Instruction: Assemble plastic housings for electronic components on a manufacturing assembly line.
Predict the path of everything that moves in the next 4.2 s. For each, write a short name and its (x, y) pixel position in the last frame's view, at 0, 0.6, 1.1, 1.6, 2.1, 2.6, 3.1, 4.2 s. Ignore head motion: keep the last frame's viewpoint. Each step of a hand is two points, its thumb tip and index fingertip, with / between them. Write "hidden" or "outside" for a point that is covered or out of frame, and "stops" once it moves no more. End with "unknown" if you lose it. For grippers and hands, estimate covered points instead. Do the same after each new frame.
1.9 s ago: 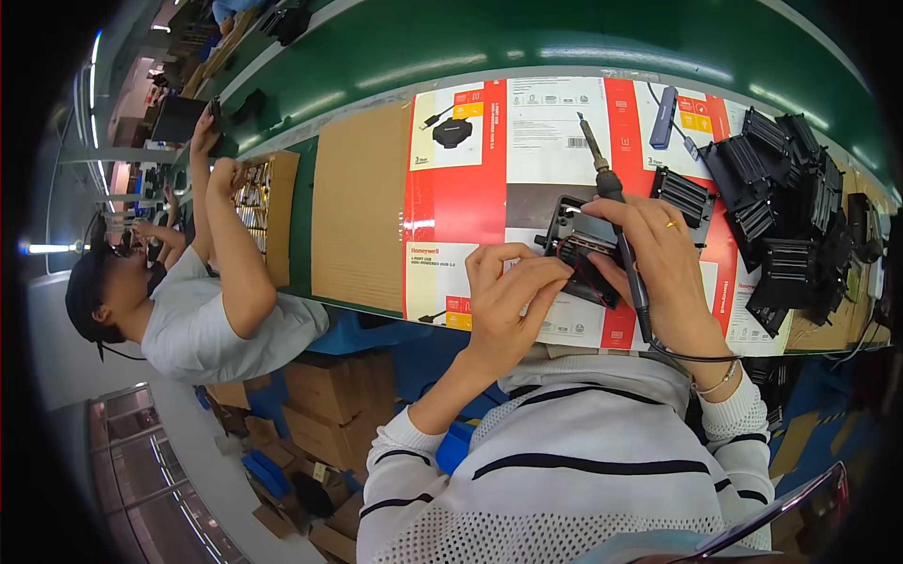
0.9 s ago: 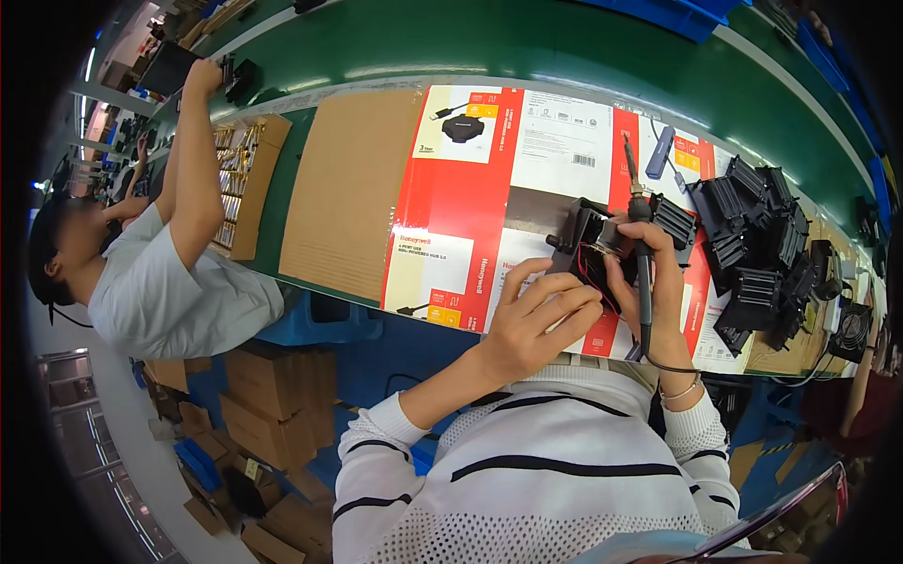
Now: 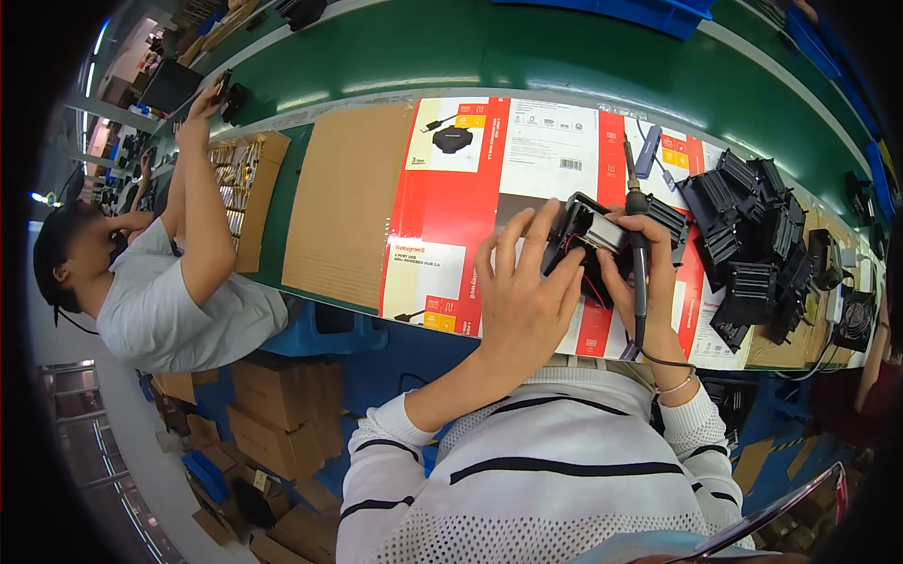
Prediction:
soldering iron: (638, 237) (642, 239) (644, 240) (635, 244) (629, 253) (618, 243) stops
black plastic housing with wires: (590, 250) (595, 250) (592, 247) (591, 258) (590, 266) (583, 266) (580, 264) (584, 279)
left hand: (576, 273)/(575, 252) (598, 302)/(576, 244) (594, 285)/(578, 263) (561, 261)/(574, 253) (562, 276)/(567, 270) (553, 254)/(559, 248) (541, 269)/(540, 257) (562, 321)/(569, 313)
right hand: (600, 252)/(623, 218) (602, 259)/(628, 223) (601, 255)/(628, 220) (599, 257)/(624, 220) (593, 263)/(611, 219) (590, 264)/(602, 225) (592, 265)/(609, 229) (593, 286)/(606, 227)

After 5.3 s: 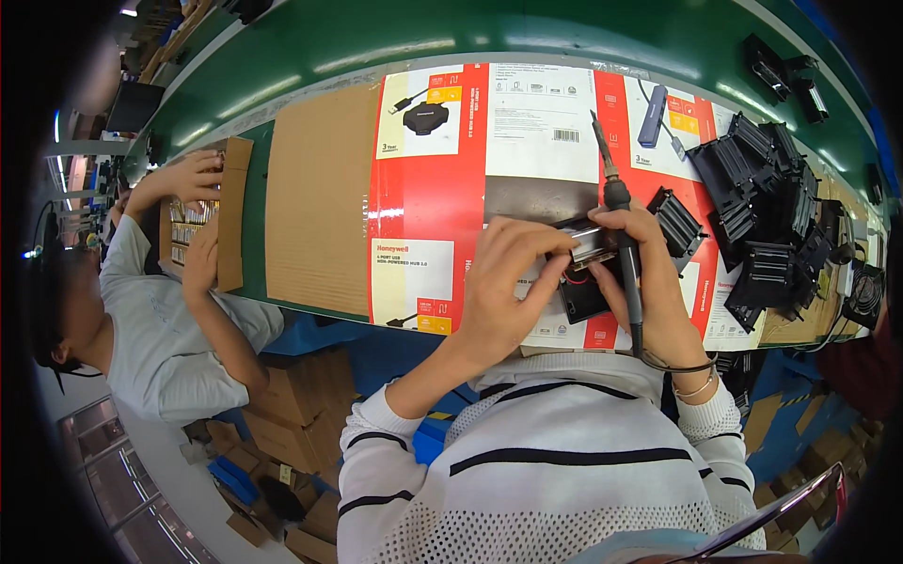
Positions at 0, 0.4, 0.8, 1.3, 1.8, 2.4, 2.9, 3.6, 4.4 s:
soldering iron: (624, 233) (598, 235) (600, 234) (588, 229) (586, 228) (588, 225) (601, 221) (712, 225) (709, 251)
black plastic housing with wires: (588, 266) (582, 272) (581, 265) (576, 260) (577, 262) (575, 259) (586, 257) (605, 283) (605, 283)
black ribbed battery holder lid: (676, 227) (676, 227) (676, 227) (676, 227) (676, 227) (676, 227) (676, 227) (683, 250) (684, 245)
black plastic housing with wires: (766, 66) (766, 66) (766, 66) (766, 66) (766, 66) (766, 66) (766, 66) (766, 66) (464, 75)
left hand: (557, 259)/(565, 248) (547, 253)/(553, 239) (564, 251)/(565, 238) (564, 245)/(562, 223) (569, 245)/(558, 216) (571, 246)/(562, 210) (570, 237)/(561, 207) (548, 190)/(558, 175) (446, 75)/(435, 75)
right hand: (598, 268)/(601, 219) (592, 266)/(584, 217) (588, 262)/(584, 219) (594, 257)/(578, 207) (606, 255)/(575, 210) (604, 245)/(573, 205) (604, 253)/(586, 203) (687, 227)/(704, 200) (695, 251)/(703, 233)

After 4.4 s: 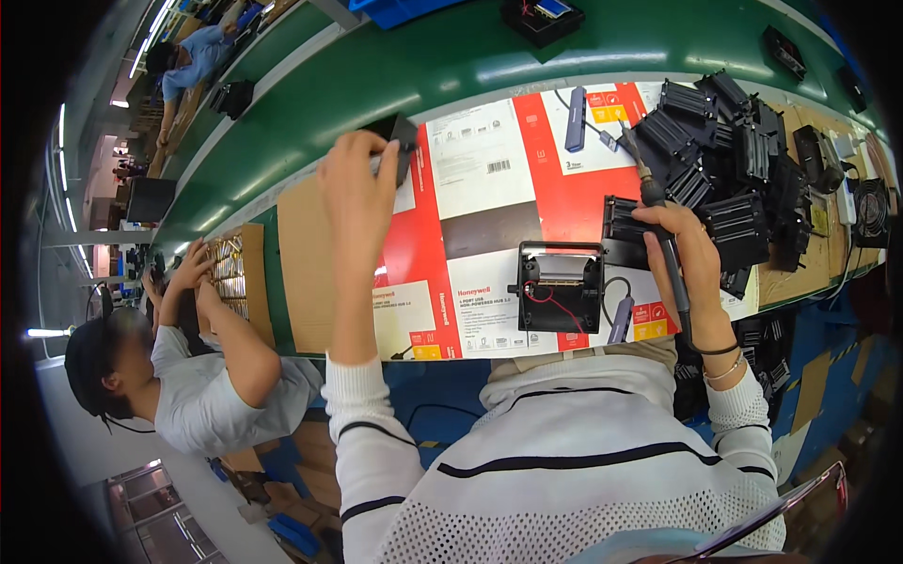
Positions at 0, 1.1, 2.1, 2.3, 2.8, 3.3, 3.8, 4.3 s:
soldering iron: (660, 228) (691, 240) (700, 255) (702, 251) (693, 271) (699, 269) (692, 282) (687, 282)
black plastic housing with wires: (560, 288) (530, 260) (547, 248) stops
black plastic housing with wires: (388, 148) (367, 204) stops
left hand: (388, 146)/(382, 147) (594, 212)/(588, 211) (599, 204)/(589, 198) stops
right hand: (649, 233)/(645, 213) (681, 249)/(693, 223) (684, 229)/(677, 238) (687, 224)/(679, 238) (666, 251)/(668, 239) (682, 253)/(682, 240) (673, 274)/(668, 254) (671, 276)/(667, 254)

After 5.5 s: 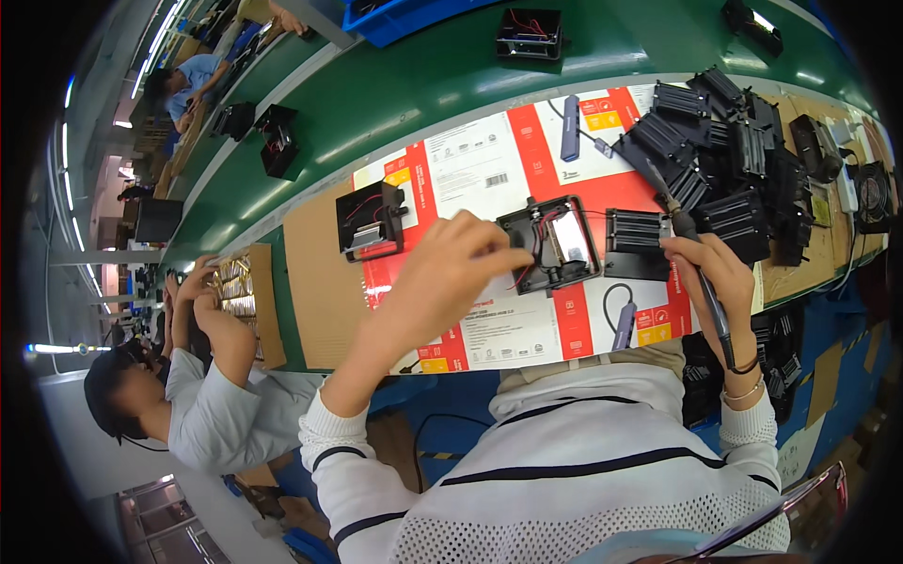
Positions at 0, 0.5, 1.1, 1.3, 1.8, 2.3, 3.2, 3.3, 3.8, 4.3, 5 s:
soldering iron: (693, 254) (635, 240) (602, 245) (603, 246) (615, 243) (620, 274) (664, 328) (665, 327) (666, 327) (677, 326) (676, 299)
black plastic housing with wires: (549, 245) (528, 270) (522, 320) (511, 313) (522, 309) (522, 316) (523, 322) (523, 322) (523, 321) (523, 323) (398, 112)
black ribbed battery holder lid: (638, 244) (607, 250) (577, 263) (576, 265) (591, 267) stops
black plastic housing with wires: (529, 35) (529, 35) (529, 35) (529, 35) (529, 35) (529, 35) (529, 35) (529, 35) (529, 35) (529, 35) (290, 152)
left hand: (487, 275)/(520, 259) (510, 328)/(515, 313) (567, 295)/(568, 289) (557, 278)/(559, 279) (567, 264)/(562, 267) (572, 274)/(568, 275) (570, 272)/(561, 269) (570, 271)/(560, 268) (571, 271)/(559, 269) (569, 267)/(559, 266) (290, 158)/(278, 157)
right hand: (674, 257)/(666, 239) (653, 275)/(618, 225) (599, 275)/(578, 226) (597, 275)/(581, 226) (597, 281)/(599, 232) (612, 280)/(608, 269) (645, 327)/(649, 305) (644, 327)/(647, 305) (646, 325)/(648, 304) (658, 320)/(661, 296) (642, 299)/(646, 282)

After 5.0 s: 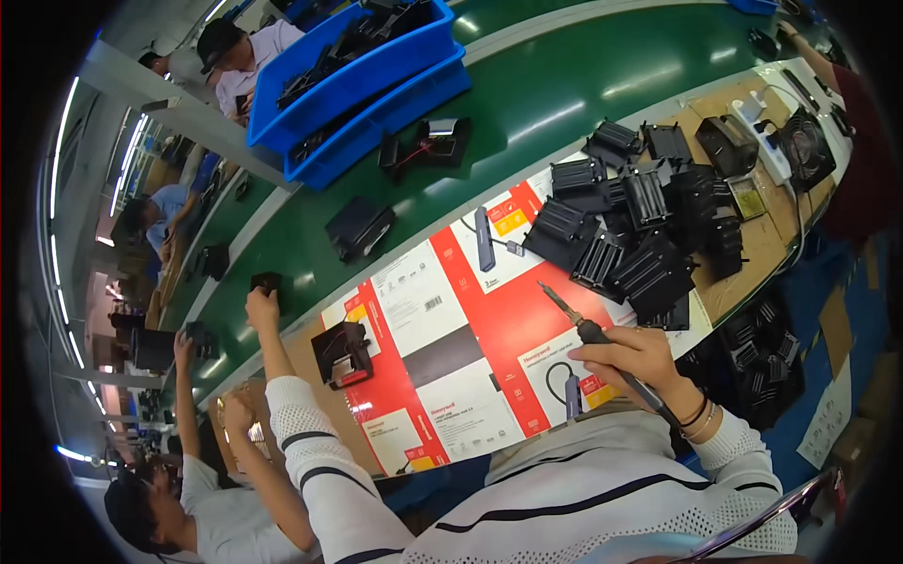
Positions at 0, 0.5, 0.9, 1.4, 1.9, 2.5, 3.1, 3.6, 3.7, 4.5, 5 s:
soldering iron: (612, 358) (558, 230) (538, 246) (507, 310) (525, 330) (545, 322) (610, 315) (604, 319) (604, 319) (607, 314) (549, 327)
black plastic housing with wires: (265, 288) (287, 274) (355, 396) (349, 407) (321, 427) (393, 409) (400, 396) (407, 394) stops
black ribbed battery holder lid: (560, 233) (555, 228) (521, 268) (511, 322) (507, 317) (531, 330) (541, 336) stops
left hand: (267, 291)/(257, 291) (309, 306)/(299, 296) (474, 388)/(467, 363) (469, 367)/(473, 351) (461, 379)/(470, 368) (492, 330)/(493, 336) (505, 329)/(506, 336) stops
right hand: (583, 367)/(577, 354) (562, 234)/(541, 205) (543, 264)/(510, 237) (497, 323)/(487, 308) (505, 343)/(497, 335) (540, 336)/(519, 315) (592, 301)/(583, 302) (583, 305)/(577, 312) (582, 304)/(576, 313) (591, 297)/(579, 305) (546, 342)/(522, 319)

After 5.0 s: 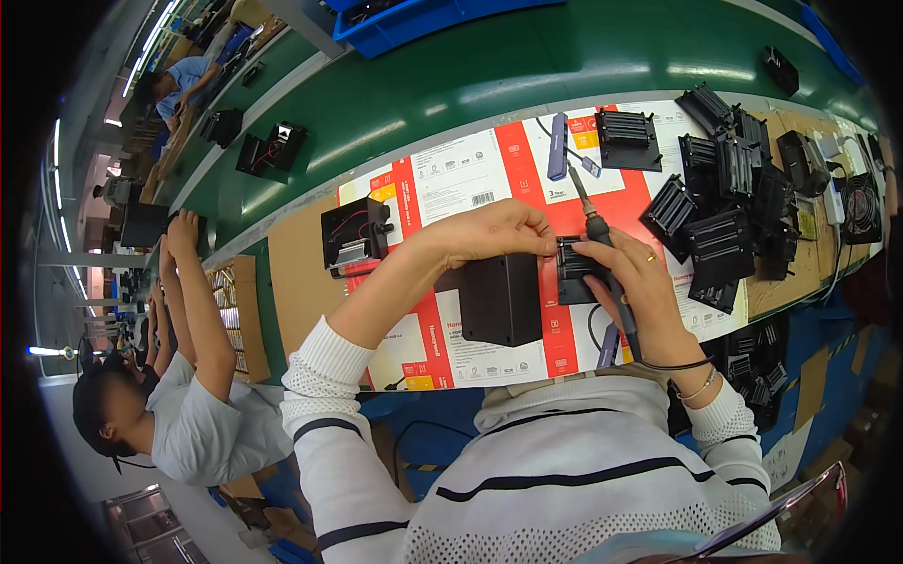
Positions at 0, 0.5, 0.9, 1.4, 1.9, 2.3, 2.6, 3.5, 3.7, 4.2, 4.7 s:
soldering iron: (607, 264) (620, 256) (601, 265) (669, 267) (666, 266) (663, 259) (663, 261) (650, 294) stops
black plastic housing with wires: (498, 298) (490, 316) (502, 315) (499, 299) (502, 298) (503, 298) stops
left hand: (558, 250)/(551, 258) (555, 267)/(552, 288) (560, 268)/(557, 272) (555, 246)/(549, 248) (560, 244)/(553, 247) stops
right hand: (595, 279)/(584, 245) (596, 262)/(590, 237) (584, 273)/(580, 261) (651, 247)/(643, 246) (650, 240)/(641, 255) (651, 234)/(638, 250) (646, 240)/(636, 255) (634, 290)/(635, 267) (632, 295)/(629, 274) stops

